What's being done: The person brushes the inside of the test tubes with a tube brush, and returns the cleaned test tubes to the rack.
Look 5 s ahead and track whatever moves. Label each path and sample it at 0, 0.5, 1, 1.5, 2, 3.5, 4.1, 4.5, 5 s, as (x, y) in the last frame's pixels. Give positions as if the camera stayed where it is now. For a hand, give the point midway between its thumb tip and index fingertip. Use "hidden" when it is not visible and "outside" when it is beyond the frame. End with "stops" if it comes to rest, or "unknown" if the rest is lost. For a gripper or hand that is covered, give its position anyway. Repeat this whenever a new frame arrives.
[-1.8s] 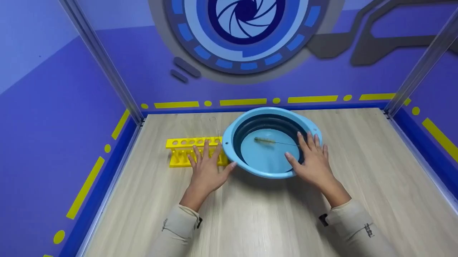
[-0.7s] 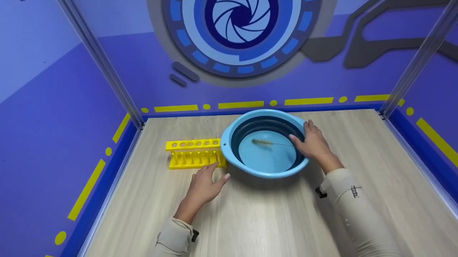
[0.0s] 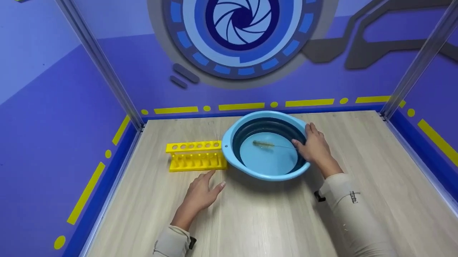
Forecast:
light blue collapsible basin: (269, 146) (269, 146) (269, 148) (268, 149) (267, 154) (264, 169) stops
wire-handled tube brush: (276, 146) (276, 146) (276, 147) (275, 149) (274, 153) (271, 166) (272, 166) (272, 166) (277, 168)
left hand: (222, 178) (219, 181) (217, 178) (217, 175) (214, 174) stops

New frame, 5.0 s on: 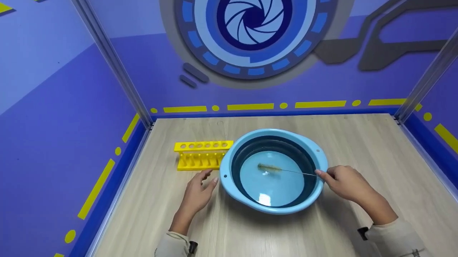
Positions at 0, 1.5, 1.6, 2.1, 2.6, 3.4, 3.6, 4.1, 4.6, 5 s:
left hand: (218, 175) (219, 164) (219, 164) (220, 165) (220, 157) (223, 127) (218, 125) (200, 128) (201, 130) (198, 127)
right hand: (322, 181) (316, 168) (317, 167) (320, 168) (322, 167) (326, 165) stops

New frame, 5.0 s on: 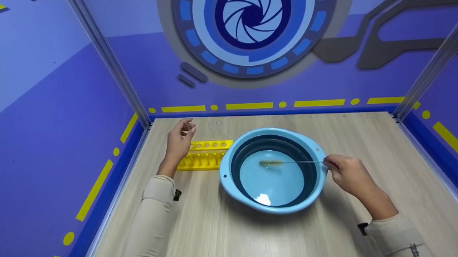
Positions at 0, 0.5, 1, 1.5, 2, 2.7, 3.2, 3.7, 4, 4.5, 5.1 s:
wire-handled tube brush: (290, 162) (291, 162) (295, 153) (293, 154) (291, 155) (287, 154) (286, 156) (285, 156) (284, 157) (284, 155) (277, 161)
clear glass test tube: (188, 136) (186, 130) (189, 133) (199, 145) (211, 150) (221, 154) (221, 156) (221, 154) (220, 154) (220, 156) (222, 158)
left hand: (197, 127) (195, 119) (204, 127) (219, 142) (236, 150) (245, 155) (245, 157) (246, 155) (245, 155) (246, 156) (252, 159)
right hand: (327, 166) (328, 163) (336, 158) (337, 161) (337, 163) (334, 163) (332, 162) (332, 162) (331, 165) (328, 161) (319, 169)

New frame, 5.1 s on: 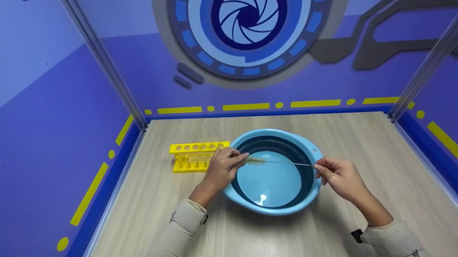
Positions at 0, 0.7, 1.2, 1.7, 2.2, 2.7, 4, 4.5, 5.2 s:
wire-handled tube brush: (274, 162) (272, 161) (266, 162) (257, 162) (250, 163) (250, 163) (249, 160) stops
clear glass test tube: (219, 159) (227, 159) (230, 160) (234, 161) (242, 162) (242, 163) (239, 158) stops
left hand: (250, 160) (260, 161) (263, 162) (267, 163) (275, 165) (274, 165) (271, 167) stops
right hand: (317, 170) (313, 171) (306, 171) (296, 170) (286, 172) (287, 170) (286, 172) (284, 169) (287, 167)

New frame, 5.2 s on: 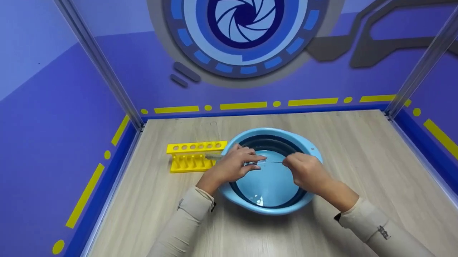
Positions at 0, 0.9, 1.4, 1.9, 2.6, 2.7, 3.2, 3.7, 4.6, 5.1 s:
wire-handled tube brush: (245, 159) (248, 156) (246, 157) (244, 157) (244, 156) (244, 158) (243, 156) (247, 156) (256, 160) (268, 162)
clear glass test tube: (235, 159) (237, 153) (235, 155) (234, 155) (234, 153) (234, 154) (234, 152) (236, 153) (219, 154) (212, 154)
left hand: (267, 166) (269, 161) (267, 164) (265, 163) (266, 163) (266, 164) (267, 161) (267, 166) (249, 160) (240, 160)
right hand: (285, 166) (287, 167) (286, 169) (285, 167) (283, 170) (283, 171) (284, 172) (288, 170) (302, 171) (312, 171)

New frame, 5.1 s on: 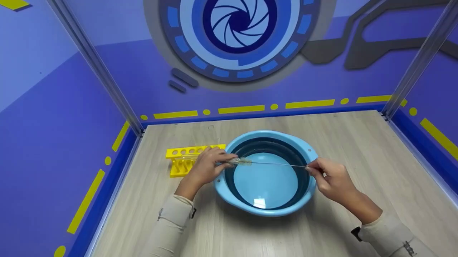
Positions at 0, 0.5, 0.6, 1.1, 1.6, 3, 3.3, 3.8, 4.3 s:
wire-handled tube brush: (265, 163) (273, 162) (273, 162) (274, 161) (274, 161) (252, 163) (247, 162) (241, 164) (238, 165)
clear glass test tube: (210, 158) (209, 158) (209, 158) (210, 157) (211, 157) (221, 161) (222, 161) (227, 162) (229, 164)
left hand: (238, 163) (236, 161) (236, 160) (238, 159) (239, 158) (251, 163) (253, 164) (258, 166) (261, 166)
right hand: (309, 172) (317, 169) (318, 169) (318, 168) (317, 167) (293, 169) (288, 169) (283, 170) (278, 173)

